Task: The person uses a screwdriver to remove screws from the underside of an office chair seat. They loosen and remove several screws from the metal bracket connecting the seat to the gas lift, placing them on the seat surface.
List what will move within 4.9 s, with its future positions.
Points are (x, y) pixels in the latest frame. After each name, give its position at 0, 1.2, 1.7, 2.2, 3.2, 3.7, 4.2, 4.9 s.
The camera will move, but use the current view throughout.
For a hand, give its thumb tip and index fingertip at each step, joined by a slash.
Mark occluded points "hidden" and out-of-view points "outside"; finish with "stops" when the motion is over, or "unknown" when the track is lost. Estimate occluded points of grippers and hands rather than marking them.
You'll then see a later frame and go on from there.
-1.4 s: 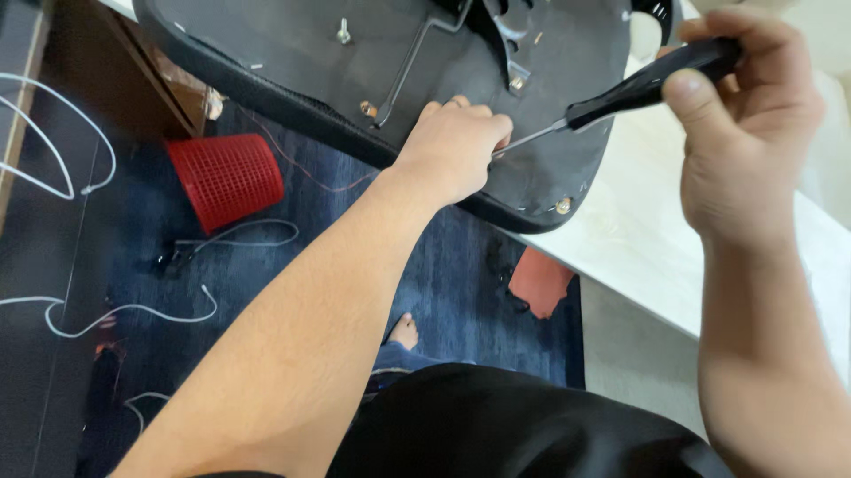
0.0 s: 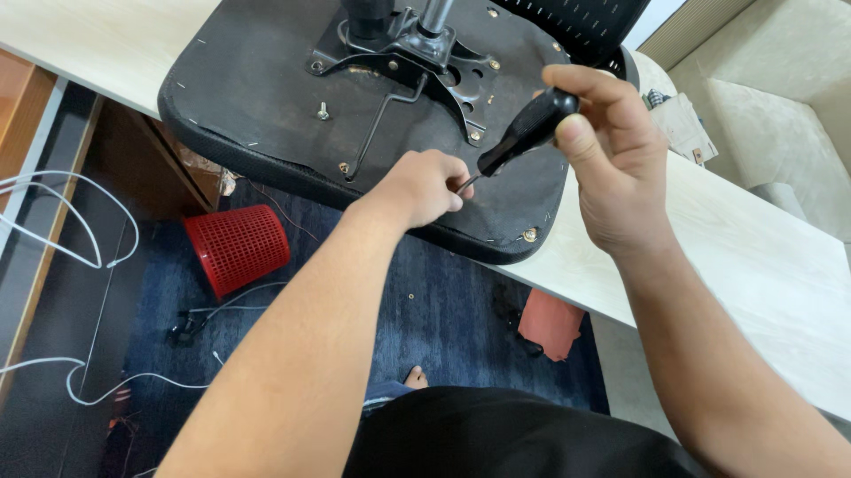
black-handled screwdriver: (512, 143) (514, 136) (515, 123) (517, 109) (519, 100) (514, 104) stops
left hand: (455, 203)/(463, 195) (505, 193)/(503, 162) (513, 167)/(509, 137) (514, 148)/(506, 116) (518, 145)/(500, 113) (512, 150)/(498, 117) stops
right hand: (561, 127)/(563, 89) (556, 90)/(552, 61) (562, 73)/(552, 42) (546, 65)/(542, 35) (543, 61)/(544, 32) (543, 64)/(546, 29) (540, 62)/(543, 29) (535, 59)/(541, 25)

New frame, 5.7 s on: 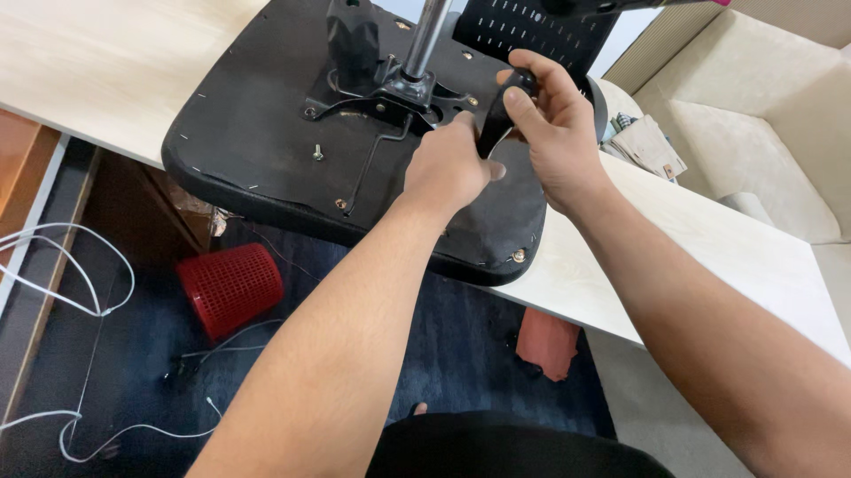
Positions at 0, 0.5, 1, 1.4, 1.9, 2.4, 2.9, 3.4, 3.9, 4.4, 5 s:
black-handled screwdriver: (492, 130) (492, 129) (495, 131) (499, 127) (493, 129) (492, 133) (492, 134) (491, 140) (498, 144) stops
left hand: (498, 173)/(476, 144) (497, 172)/(475, 145) (499, 172)/(477, 142) (496, 161)/(485, 140) (497, 168)/(483, 146) (493, 174)/(482, 145) (499, 171)/(494, 146) (502, 186)/(493, 168) (495, 176)/(490, 158) stops
right hand: (513, 97)/(514, 61) (513, 94)/(516, 61) (514, 100)/(516, 66) (522, 100)/(527, 65) (521, 98)/(523, 62) (519, 101)/(519, 63) (520, 102)/(516, 65) (522, 107)/(519, 70) (536, 107)/(535, 71) (545, 104)/(546, 74) (543, 109)/(541, 72)

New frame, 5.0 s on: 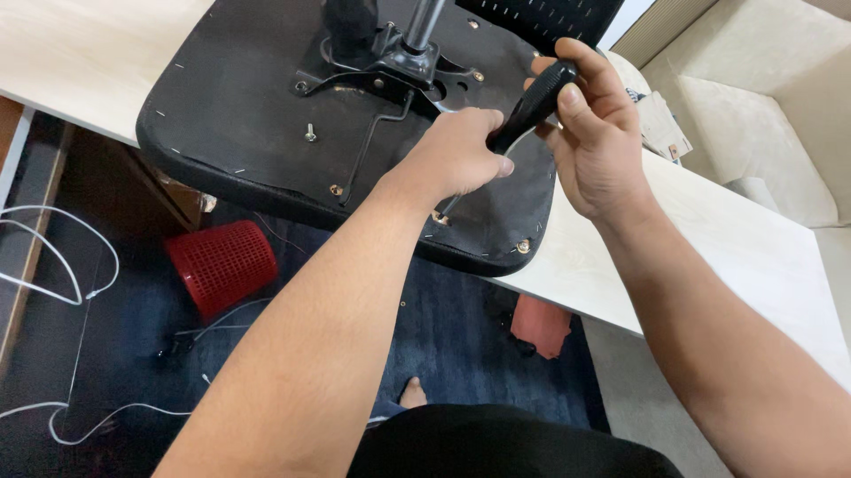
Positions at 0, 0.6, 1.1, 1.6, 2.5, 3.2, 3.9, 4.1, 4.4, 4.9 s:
black-handled screwdriver: (513, 127) (509, 122) (510, 123) (511, 120) (517, 131) (528, 149) (517, 170) (519, 176) (512, 171) (512, 169)
left hand: (508, 170)/(505, 138) (506, 158)/(504, 136) (507, 165)/(513, 156) (507, 160)/(504, 146) (476, 196)/(481, 182) (456, 218)/(456, 212) (446, 222)/(450, 202) (436, 211)/(453, 202) stops
right hand: (568, 90)/(566, 49) (561, 78)/(556, 40) (562, 70)/(552, 41) (559, 65)/(550, 40) (567, 78)/(564, 47) (563, 101)/(551, 98) (540, 159)/(551, 125) (541, 175)/(535, 143) (540, 159)/(548, 129) (538, 150)/(542, 137)

